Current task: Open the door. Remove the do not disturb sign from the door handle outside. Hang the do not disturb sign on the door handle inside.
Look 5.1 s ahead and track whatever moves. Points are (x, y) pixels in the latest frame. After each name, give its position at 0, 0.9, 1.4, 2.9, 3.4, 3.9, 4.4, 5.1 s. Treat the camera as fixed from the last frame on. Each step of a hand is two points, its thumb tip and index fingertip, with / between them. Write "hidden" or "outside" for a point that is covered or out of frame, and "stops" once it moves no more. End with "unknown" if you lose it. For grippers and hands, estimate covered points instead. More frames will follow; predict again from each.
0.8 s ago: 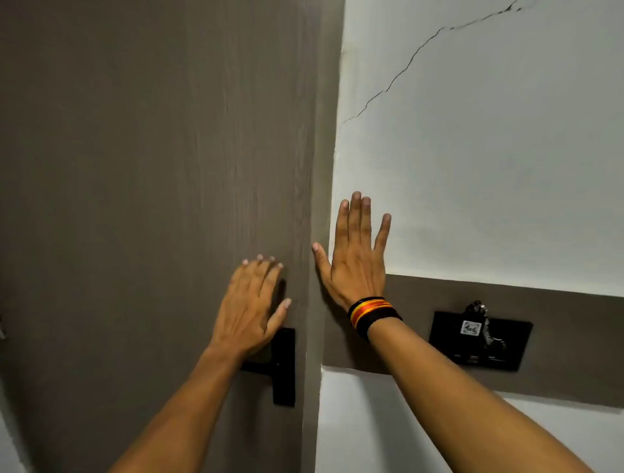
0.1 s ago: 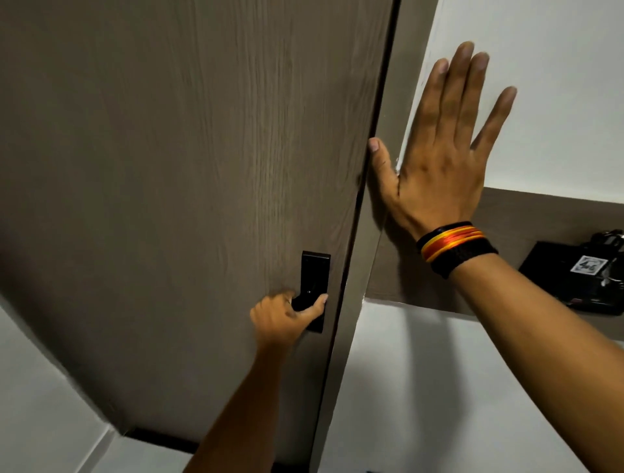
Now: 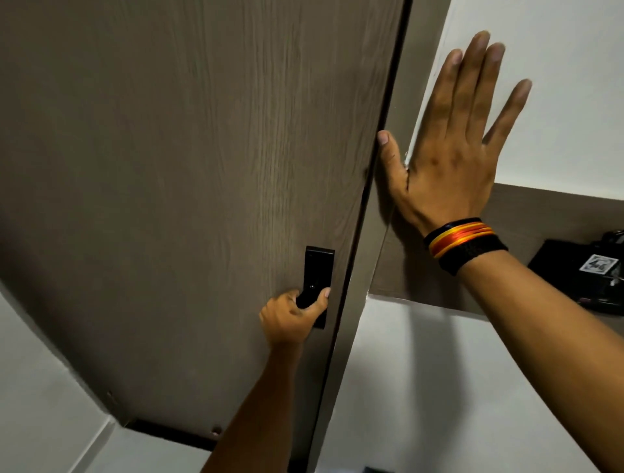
brown wooden door with black lever handle: (215, 205) (177, 234) (105, 269) (0, 349) outside (56, 269) (141, 224) (173, 211)
white do not disturb sign: hidden hidden (290, 468) hidden (144, 460) (233, 357) (362, 319) (423, 302)
left hand: (328, 290)/(303, 313) (306, 355)/(261, 380) outside outside outside outside (263, 427)/(185, 445) (315, 317)/(279, 347)
right hand: (383, 120)/(466, 51) (376, 325)/(370, 306) (293, 454)/(289, 457) outside (149, 444)/(181, 466) (218, 354)/(232, 369) (342, 286)/(353, 309) (400, 265)/(415, 292)

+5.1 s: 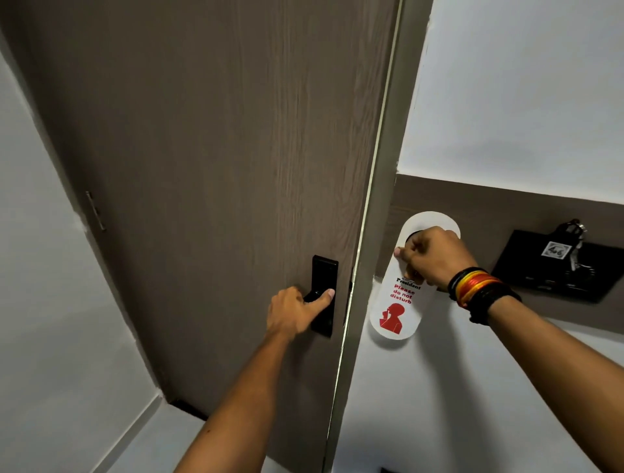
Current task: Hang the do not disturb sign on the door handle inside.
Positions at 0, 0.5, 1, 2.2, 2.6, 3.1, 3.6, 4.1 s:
white do not disturb sign: (411, 277) (408, 274) (408, 272) (393, 268) (428, 269) outside outside outside
left hand: (330, 291)/(300, 311) (340, 275)/(311, 296) (344, 269)/(314, 288) (380, 274)/(370, 271) (407, 279)/(407, 285) outside outside outside
right hand: (395, 248)/(405, 269) (389, 247)/(401, 267) (388, 247)/(401, 267) (382, 239)/(388, 259) (483, 281)/(478, 279) outside outside outside

